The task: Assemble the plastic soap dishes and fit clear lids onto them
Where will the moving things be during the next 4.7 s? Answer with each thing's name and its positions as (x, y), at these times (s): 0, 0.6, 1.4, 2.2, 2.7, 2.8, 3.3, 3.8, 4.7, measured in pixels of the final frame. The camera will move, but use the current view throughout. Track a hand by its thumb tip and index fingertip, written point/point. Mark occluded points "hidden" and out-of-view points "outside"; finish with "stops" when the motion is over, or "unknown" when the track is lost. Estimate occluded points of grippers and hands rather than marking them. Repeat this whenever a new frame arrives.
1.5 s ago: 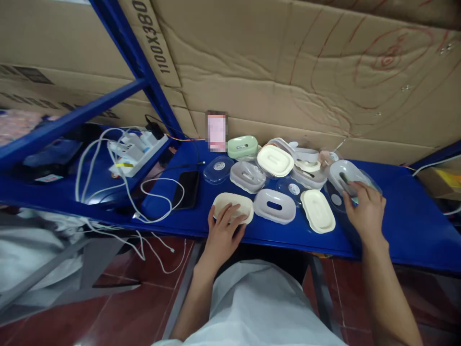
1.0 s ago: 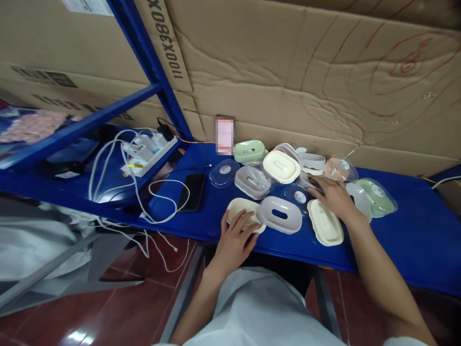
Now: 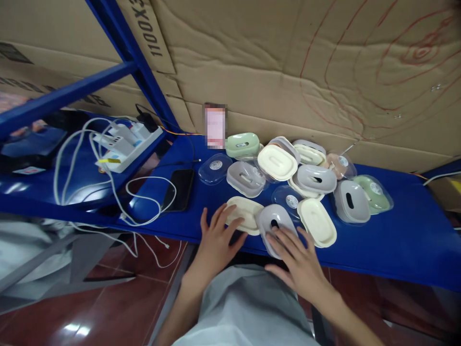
cream soap dish base: (245, 214) (241, 221) (253, 216) (241, 225) (249, 232) (258, 232) hidden hidden hidden
grey slotted soap tray: (277, 230) (295, 206) (292, 211) (292, 211) (292, 211) (282, 221) (262, 240) (259, 239) (260, 236)
clear lid with sticker: (288, 200) (288, 200) (288, 200) (288, 200) (288, 200) (288, 200) (288, 200) (284, 209) (260, 232)
left hand: (243, 230)/(245, 221) (238, 224)/(238, 215) (251, 211)/(257, 196) (234, 221)/(237, 208) (238, 247)/(246, 238) (245, 247)/(251, 229) (249, 245)/(255, 235) (246, 246)/(249, 226) (251, 245)/(249, 217)
right hand: (273, 261)/(270, 235) (300, 217)/(289, 202) (254, 182)/(256, 180) (249, 253)/(243, 234) (297, 222)/(292, 212) (292, 229)/(286, 219) (273, 247)/(266, 233) (288, 221)/(287, 203) (265, 248)/(261, 225)

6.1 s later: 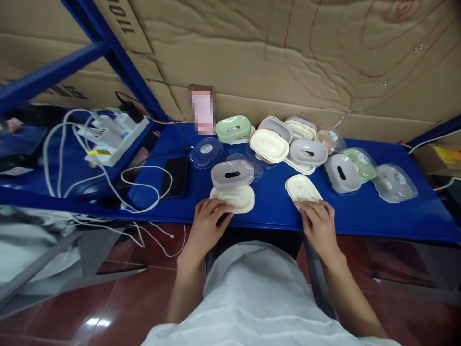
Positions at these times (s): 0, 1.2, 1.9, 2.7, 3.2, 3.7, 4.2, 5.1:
grey slotted soap tray: (232, 174) (244, 191) (257, 203) (257, 199) (259, 204) (410, 194) (386, 201) (386, 201)
clear lid with sticker: (248, 166) (248, 166) (237, 179) (257, 197) (259, 203) (412, 191) (389, 199) (389, 199)
cream soap dish base: (303, 191) (300, 187) (300, 187) (300, 187) (300, 187) (300, 187) (300, 187) (258, 200)
left hand: (230, 213)/(233, 210) (236, 205)/(241, 199) (231, 192)/(232, 178) (247, 214)/(250, 195) (250, 218)/(253, 201) (245, 210)/(248, 193) (247, 210)/(251, 200) (251, 217)/(254, 209)
right hand: (305, 210)/(295, 202) (258, 208)/(251, 196) (268, 219)/(271, 195) (268, 214)/(268, 193) (266, 221)/(266, 194) (380, 205)/(432, 198) (373, 208)/(417, 202) (329, 183)/(339, 172)

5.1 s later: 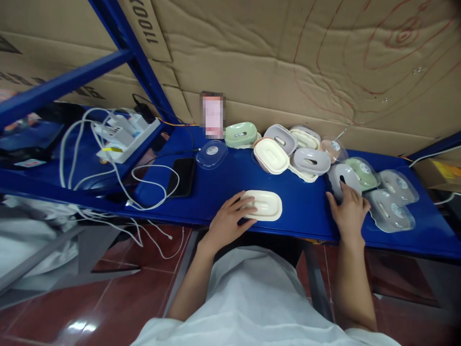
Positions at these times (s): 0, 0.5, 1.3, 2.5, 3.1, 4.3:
grey slotted soap tray: (344, 181) (333, 189) (260, 200) (261, 203) (261, 204) (274, 204)
clear lid with sticker: hidden hidden (329, 198) (304, 197) (293, 189) (275, 202)
left hand: (255, 220)/(258, 213) (254, 220)/(258, 208) (251, 216)/(256, 203) (250, 217)/(254, 203) (250, 217)/(253, 200) (251, 217)/(250, 195)
right hand: (332, 192)/(342, 181) (325, 201)/(329, 196) (268, 219)/(258, 211) (305, 215)/(310, 196) (287, 205)/(298, 192) (281, 222)/(280, 200)

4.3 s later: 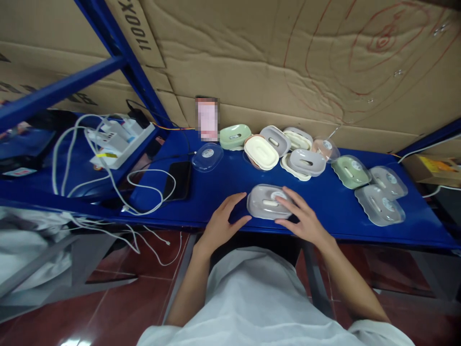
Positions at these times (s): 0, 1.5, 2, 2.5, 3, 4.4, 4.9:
grey slotted soap tray: (269, 203) (354, 156) stops
clear lid with sticker: (271, 200) (355, 154) stops
cream soap dish base: (261, 151) (261, 151) (264, 148) (262, 158) (262, 158) (248, 200) (248, 200)
clear lid with sticker: hidden hidden hidden (265, 171) (285, 187) (287, 192) (288, 188)
clear lid with sticker: (207, 157) (225, 175) (229, 181) (229, 182) (230, 182) (223, 179) (223, 178)
left hand: (248, 216)/(247, 195) (231, 195)/(230, 183) (230, 197)/(230, 191) (230, 198)/(230, 192) (229, 198)/(229, 192) (218, 194)/(223, 182) (238, 211)/(240, 199)
right hand: (278, 220)/(276, 199) (317, 154)/(313, 148) (254, 168)/(250, 166) (276, 167)/(272, 166) (290, 191)/(289, 178) (266, 215)/(258, 204) (290, 204)/(289, 190)

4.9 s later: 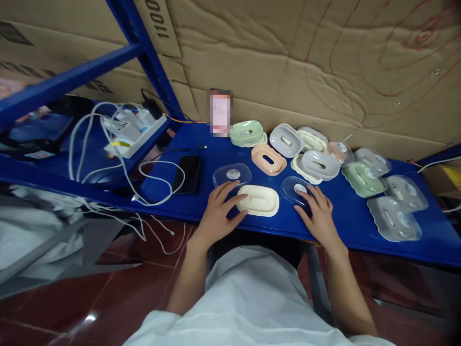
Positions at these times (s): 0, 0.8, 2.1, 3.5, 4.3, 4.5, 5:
pink slotted soap tray: (269, 160) (274, 186) (261, 199) (258, 203) (265, 167) stops
clear lid with sticker: (298, 190) hidden (301, 191) (259, 200) (265, 164) stops
clear lid with sticker: (232, 176) (232, 176) (232, 176) (232, 176) (254, 207) (262, 205) (264, 209)
grey slotted soap tray: (320, 164) (320, 164) (320, 164) (320, 164) (320, 164) (325, 166) (267, 204)
left hand: (246, 210)/(249, 198) (248, 212)/(248, 187) (248, 211)/(250, 202) (252, 215)/(248, 190) (245, 219)/(252, 214) (253, 217)/(261, 208) (255, 218)/(263, 201)
right hand: (299, 207)/(299, 193) (298, 180)/(295, 183) (269, 217)/(261, 205) (266, 217)/(256, 201) (292, 180)/(294, 160) (322, 180)/(323, 169) (281, 222)/(269, 214)

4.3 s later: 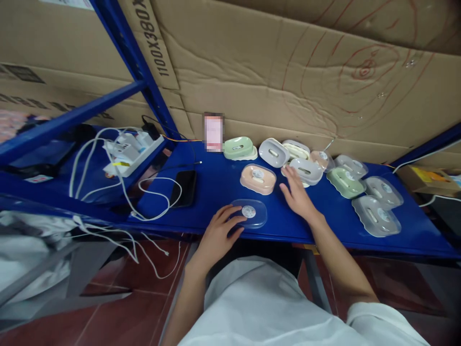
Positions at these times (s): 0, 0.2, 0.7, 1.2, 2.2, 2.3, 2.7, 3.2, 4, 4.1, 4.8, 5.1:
clear lid with sticker: (248, 213) (255, 211) (258, 215) (260, 219) (231, 197) (231, 197) (231, 197) (230, 196) (268, 203) (268, 204) (228, 186) (225, 185)
grey slotted soap tray: (306, 171) (309, 172) (260, 209) (268, 201) (270, 204) (270, 203) (282, 205) (277, 206) (269, 206) (269, 207) (229, 189) (225, 188)
cream soap dish base: (294, 178) (294, 178) (294, 178) (294, 178) (290, 196) (288, 207) hidden hidden hidden hidden hidden hidden
left hand: (240, 226)/(246, 221) (247, 223)/(255, 214) (250, 224)/(256, 207) (250, 224)/(251, 203) (258, 221)/(262, 217) (259, 220)/(263, 217) (273, 220)/(277, 217) (231, 206)/(228, 193) (262, 219)/(268, 203) (263, 220)/(268, 205) (241, 197)/(247, 184) (263, 189)/(263, 178)
right hand: (281, 186)/(281, 168) (308, 185)/(309, 175) (274, 226)/(262, 219) (280, 217)/(271, 206) (299, 215)/(293, 207) (294, 222)/(289, 212) (294, 218)/(289, 205) (290, 221)/(285, 209) (280, 221)/(278, 204) (280, 221)/(278, 203) (272, 168)/(277, 154) (292, 160)/(290, 158)

